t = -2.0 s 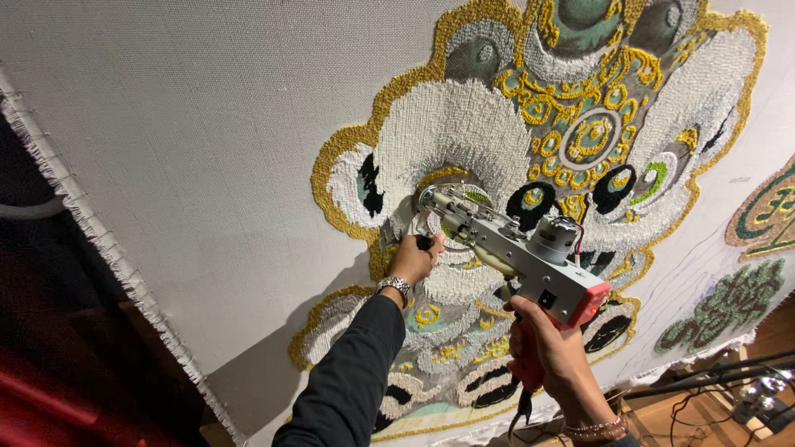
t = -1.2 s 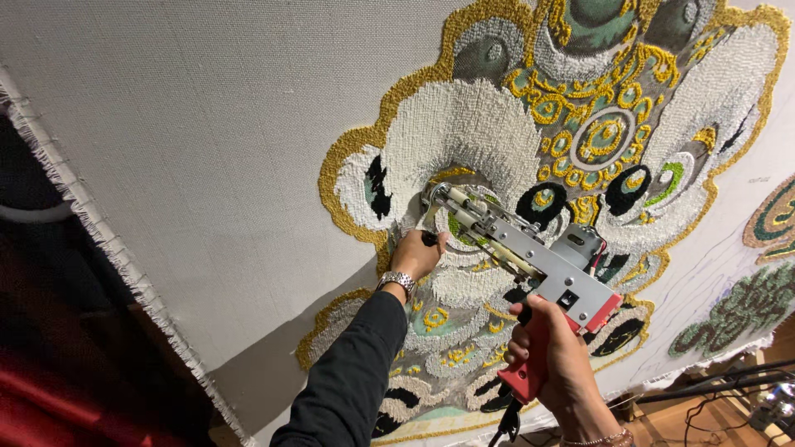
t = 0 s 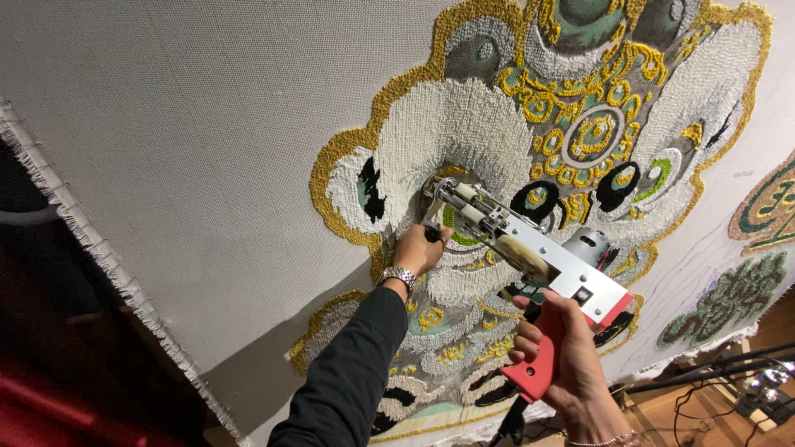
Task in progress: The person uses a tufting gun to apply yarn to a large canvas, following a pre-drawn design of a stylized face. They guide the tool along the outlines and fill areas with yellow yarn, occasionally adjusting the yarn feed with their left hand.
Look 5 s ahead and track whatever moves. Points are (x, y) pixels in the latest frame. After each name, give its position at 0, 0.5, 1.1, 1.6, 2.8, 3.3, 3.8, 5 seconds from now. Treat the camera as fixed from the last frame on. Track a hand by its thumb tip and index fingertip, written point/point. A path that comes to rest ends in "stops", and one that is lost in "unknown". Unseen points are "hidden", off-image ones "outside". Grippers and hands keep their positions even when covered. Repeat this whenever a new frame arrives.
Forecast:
tufting gun with red handle: (544, 258) (588, 274) (585, 284) (564, 278) (510, 271) (518, 271) (520, 266) (532, 256)
yellow yarn strand: hidden (478, 342) (472, 368) (456, 369) (444, 341) hidden hidden hidden
left hand: (450, 234)/(435, 255) (505, 261)/(506, 261) (492, 273)/(497, 277) (478, 277)/(482, 284) (431, 248)/(412, 263) (435, 244)/(416, 263) (435, 240)/(415, 260) (420, 224)/(414, 242)
right hand: (549, 295)/(517, 302) (612, 353)/(579, 336) (609, 362)/(577, 340) (586, 355)/(557, 337) (505, 335)/(498, 318) (512, 330)/(505, 322) (515, 323)/(515, 332) (523, 319)/(511, 311)

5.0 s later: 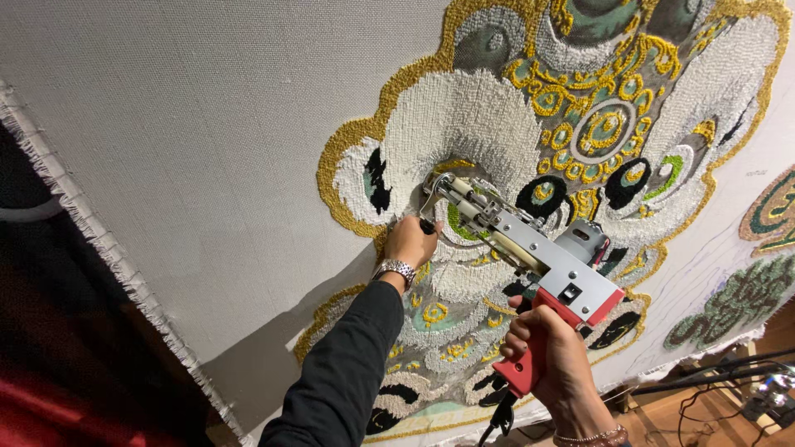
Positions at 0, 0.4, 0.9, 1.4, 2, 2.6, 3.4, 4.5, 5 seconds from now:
tufting gun with red handle: (538, 252) (542, 249) (551, 247) (581, 256) (621, 273) (578, 269) (547, 257) (539, 249) (543, 249)
yellow yarn strand: hidden hidden hidden hidden (501, 356) (467, 360) (459, 347) hidden (443, 333)
left hand: (425, 219)/(419, 237) (433, 228)/(425, 236) (438, 220)/(431, 237) (483, 259)/(485, 233) (524, 264)/(519, 272) (483, 269)/(483, 280) (467, 244)/(461, 253) (438, 231)/(427, 246) (441, 229)/(424, 242)
right hand: (528, 313)/(516, 306) (534, 312)/(522, 305) (547, 313)/(536, 307) (599, 326)/(564, 310) (648, 358)/(609, 333) (602, 349)/(568, 328) (551, 318)/(530, 303) (530, 309)/(519, 302) (533, 313)/(523, 304)

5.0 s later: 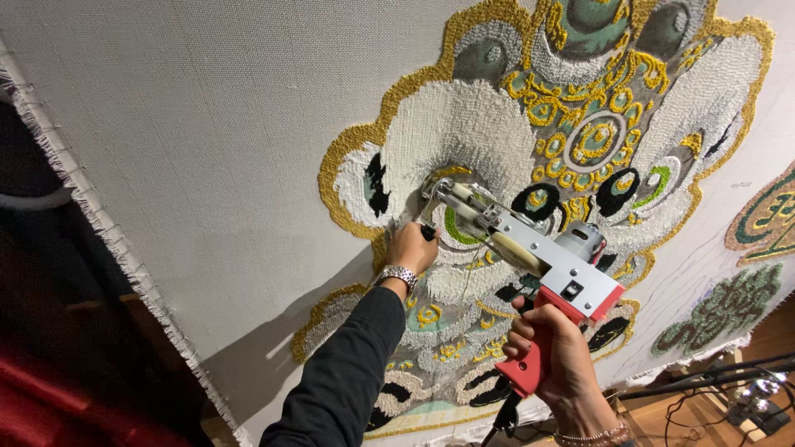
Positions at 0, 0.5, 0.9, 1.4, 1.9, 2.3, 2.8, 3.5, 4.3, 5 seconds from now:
tufting gun with red handle: (539, 252) (559, 257) (590, 278) (603, 292) (543, 282) (551, 276) (428, 266) (463, 335) (512, 315) (543, 325)
yellow yarn strand: (440, 333) (457, 335) (487, 345) (491, 365) (441, 385) (457, 395) (580, 414) (577, 375) (424, 399) (439, 416)
left hand: (440, 231)/(423, 243) (480, 243)/(471, 236) (510, 266)/(503, 264) (504, 282)/(503, 284) (442, 295)/(457, 294) (456, 298)/(468, 306) (368, 301)/(367, 323) (396, 340)/(401, 344) (423, 325)/(426, 327) (453, 322)/(451, 327)
right hand: (529, 313)/(519, 305) (567, 325)/(535, 306) (614, 361)/(577, 338) (627, 373)/(598, 352) (580, 346)/(531, 324) (471, 413)/(470, 402) outside (646, 222)/(626, 224) (580, 334)/(535, 340) (571, 369)/(545, 377)

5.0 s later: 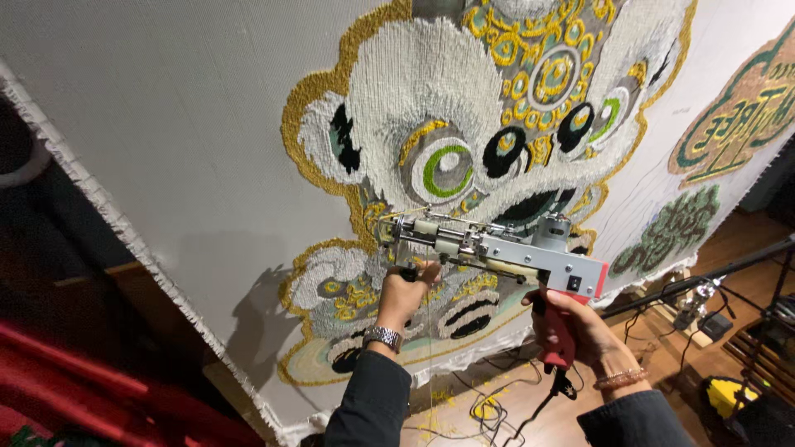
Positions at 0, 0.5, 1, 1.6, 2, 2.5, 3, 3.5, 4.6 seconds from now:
tufting gun with red handle: (522, 257) (548, 212) (541, 206) (529, 191) (505, 189) (511, 184) (512, 177) (519, 177) (524, 188)
yellow yarn strand: (431, 354) (438, 301) (431, 303) (430, 294) (434, 288) (441, 286) hidden hidden hidden
left hand: (436, 266)/(435, 271) (458, 202)/(445, 223) (453, 202)/(441, 222) (439, 188)/(428, 209) (415, 185)/(401, 204) (408, 181)/(398, 198) (406, 180)/(391, 182) stops
right hand: (550, 293)/(527, 304) (567, 255)/(549, 276) (557, 248)/(536, 263) (534, 229)/(520, 243) (499, 235)/(501, 241) (511, 224)/(503, 238) (513, 215)/(501, 233) (518, 213)/(508, 233) (529, 218)/(508, 235)

